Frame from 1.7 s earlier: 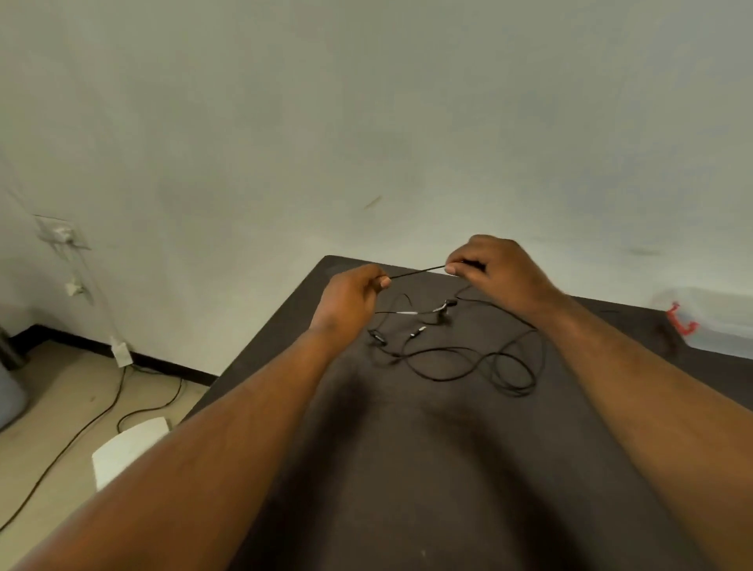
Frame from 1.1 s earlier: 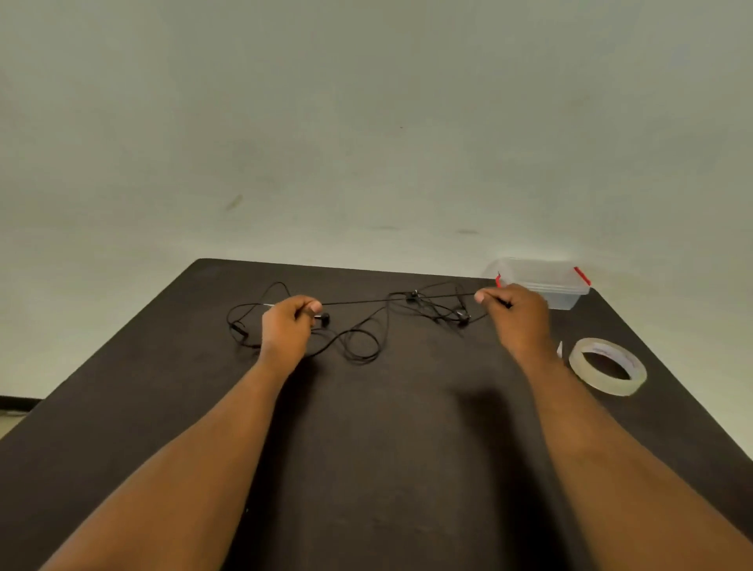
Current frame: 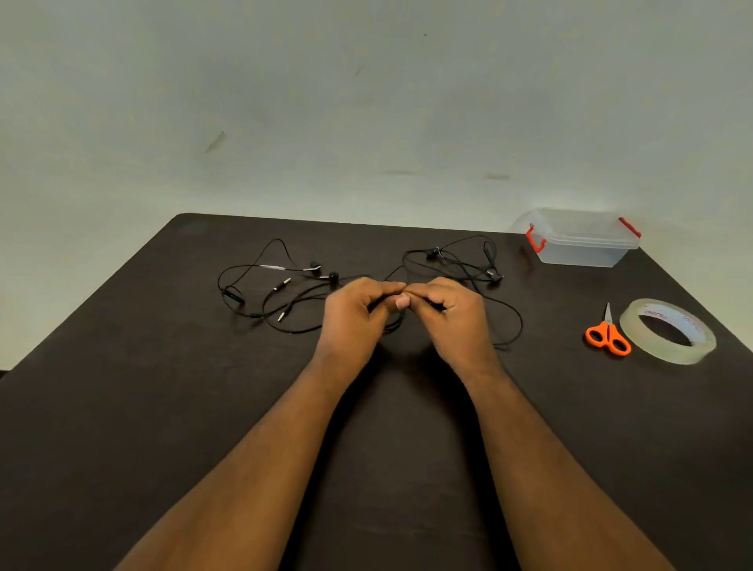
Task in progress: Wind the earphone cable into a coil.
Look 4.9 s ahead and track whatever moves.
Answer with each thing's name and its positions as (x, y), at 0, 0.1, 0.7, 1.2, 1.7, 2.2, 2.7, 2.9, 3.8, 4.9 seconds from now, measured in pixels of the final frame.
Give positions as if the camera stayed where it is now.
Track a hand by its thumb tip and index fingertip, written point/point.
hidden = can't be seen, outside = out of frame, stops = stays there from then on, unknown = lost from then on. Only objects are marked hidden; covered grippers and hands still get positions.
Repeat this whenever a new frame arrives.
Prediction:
black wired earphones: (441, 268) (441, 268) (430, 270) (436, 267) (399, 291) (402, 262) (419, 285) (407, 287) (409, 284) (370, 261)
left hand: (400, 297)/(399, 283) (399, 295)/(398, 287) (302, 256)/(309, 255) (324, 259)/(313, 216) (388, 296)/(390, 289) (287, 255)/(292, 251) (399, 287)/(399, 239) (404, 295)/(405, 279) (327, 257)/(324, 238) (285, 239)/(290, 244)
right hand: (404, 295)/(400, 287) (400, 295)/(397, 286) (465, 279)/(461, 272) (447, 276)/(444, 271) (397, 294)/(393, 287) (472, 267)/(473, 263) (427, 284)/(425, 283) (407, 289)/(402, 283) (423, 286)/(423, 281) (446, 274)/(442, 271)

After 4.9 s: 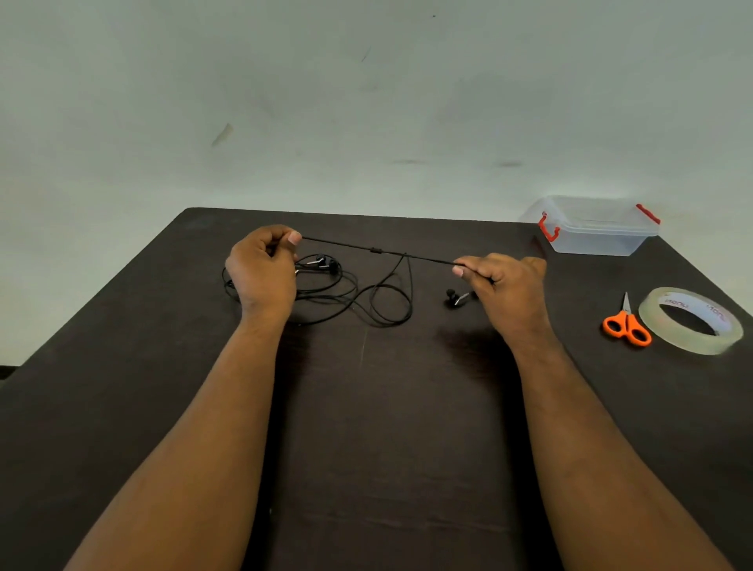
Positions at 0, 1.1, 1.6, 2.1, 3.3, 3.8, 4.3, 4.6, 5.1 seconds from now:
black wired earphones: (379, 251) (374, 254) (424, 279) (414, 280) (386, 275) (412, 280) (410, 269) (398, 284) (400, 271)
left hand: (293, 229)/(298, 233) (298, 234)/(304, 230) (407, 270)/(408, 235) (412, 287)/(401, 297) (390, 269)/(388, 275) (415, 277)/(414, 285) (351, 266)/(350, 266) (371, 266)/(368, 273) (389, 265)/(387, 272)
right hand: (457, 263)/(453, 260) (450, 268)/(447, 268) (427, 277)/(428, 277) (443, 276)/(447, 267) (434, 293)/(455, 243) (413, 286)/(410, 279) (469, 271)/(468, 271) (438, 300)/(462, 253) (397, 286)/(406, 240)

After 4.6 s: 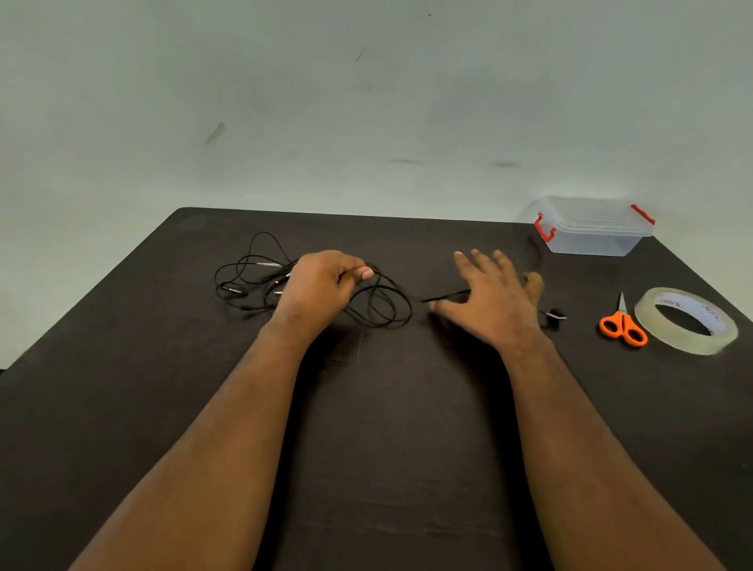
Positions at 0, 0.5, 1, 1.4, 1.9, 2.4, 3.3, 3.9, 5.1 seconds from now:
black wired earphones: (394, 285) (396, 272) (401, 267) (414, 242) (408, 277) (426, 258) (416, 280) (456, 295) (457, 297)
left hand: (366, 267)/(363, 273) (385, 266)/(383, 273) (372, 263)/(372, 270) (305, 232)/(308, 235) (398, 265)/(403, 269) (347, 245)/(353, 247) (401, 265)/(401, 272) (318, 234)/(320, 240) (302, 237)/(316, 238)
right hand: (434, 300)/(459, 254) (393, 286)/(402, 240) (430, 270)/(425, 260) (502, 248)/(500, 240) (394, 285)/(396, 242) (452, 253)/(454, 241) (398, 285)/(402, 258) (494, 250)/(487, 250) (485, 251)/(481, 245)

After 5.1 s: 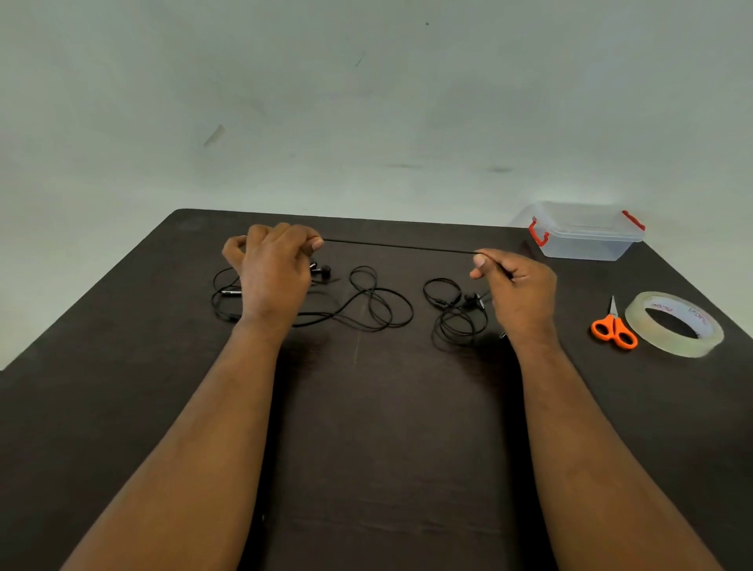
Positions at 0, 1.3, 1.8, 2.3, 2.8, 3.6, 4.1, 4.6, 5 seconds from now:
black wired earphones: (453, 300) (455, 307) (439, 297) (415, 286) (445, 308) (397, 281) (412, 294) (364, 271) (395, 285)
left hand: (301, 240)/(315, 241) (332, 250)/(334, 254) (387, 267)/(401, 250) (330, 230)/(325, 215) (415, 302)/(431, 293) (378, 267)/(385, 251) (398, 291)/(408, 310) (343, 237)/(336, 215) (387, 276)/(401, 281)
right hand: (481, 255)/(476, 249) (490, 247)/(493, 232) (448, 264)/(444, 257) (390, 271)/(384, 260) (439, 239)/(436, 226) (395, 275)/(396, 278) (409, 265)/(432, 285) (374, 283)/(381, 297) (407, 264)/(404, 274)

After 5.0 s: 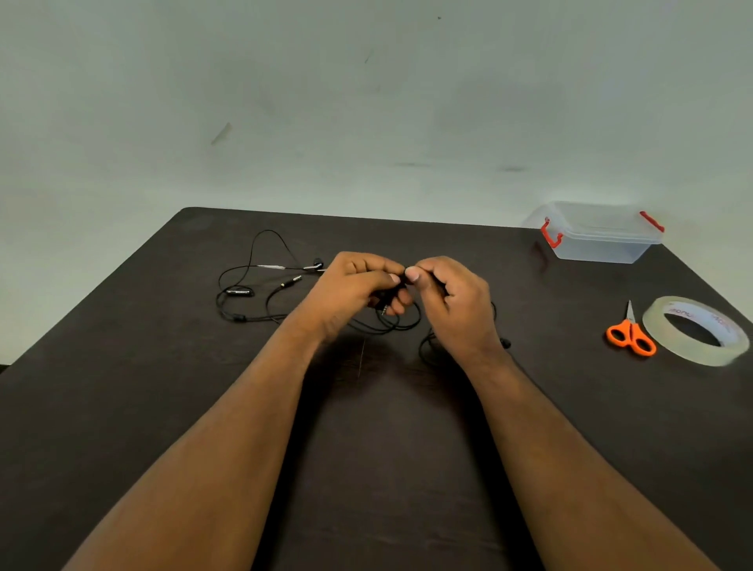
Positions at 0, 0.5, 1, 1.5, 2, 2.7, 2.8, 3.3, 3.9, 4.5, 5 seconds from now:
black wired earphones: (402, 286) (384, 255) (390, 269) (360, 259) (402, 297) (378, 275) (396, 285) (386, 268) (373, 262) (377, 311) (359, 236)
left hand: (395, 277)/(409, 282) (361, 227)/(390, 224) (378, 259)/(391, 253) (358, 250)/(354, 232) (399, 294)/(419, 296) (371, 255)/(382, 248) (392, 267)/(406, 273) (390, 255)/(409, 251) (371, 247)/(383, 243) (400, 294)/(400, 312) (318, 207)/(368, 207)
right hand: (416, 265)/(412, 275) (401, 273)/(403, 283) (408, 270)/(407, 272) (392, 273)/(394, 275) (418, 260)/(419, 271) (400, 276)/(398, 283) (413, 270)/(411, 276) (406, 262)/(405, 290) (391, 284)/(385, 273) (405, 277)/(421, 280) (373, 292)/(389, 295)

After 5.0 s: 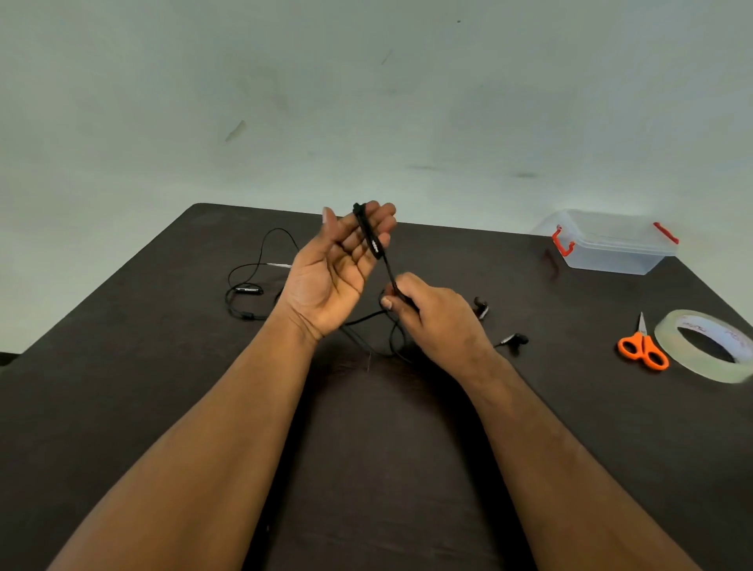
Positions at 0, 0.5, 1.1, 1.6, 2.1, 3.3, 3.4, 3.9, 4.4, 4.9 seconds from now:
black wired earphones: (372, 238) (392, 261) (431, 278) (379, 238) (400, 270) (416, 299) (414, 301) (427, 301) (450, 288) (446, 289)
left hand: (332, 208)/(382, 209) (369, 229)/(401, 239) (428, 253)/(455, 271) (368, 226)/(386, 214) (399, 257)/(414, 262) (415, 330)/(425, 309) (418, 331)/(425, 311) (424, 322)/(434, 302) (461, 301)/(461, 280) (444, 299)/(454, 279)
right hand: (384, 295)/(398, 299) (417, 267)/(414, 269) (460, 245)/(455, 266) (402, 290)/(400, 274) (412, 277)/(415, 280) (411, 307)/(414, 279) (411, 308)/(414, 288) (436, 287)/(424, 275) (463, 246)/(444, 261) (451, 252)/(437, 263)

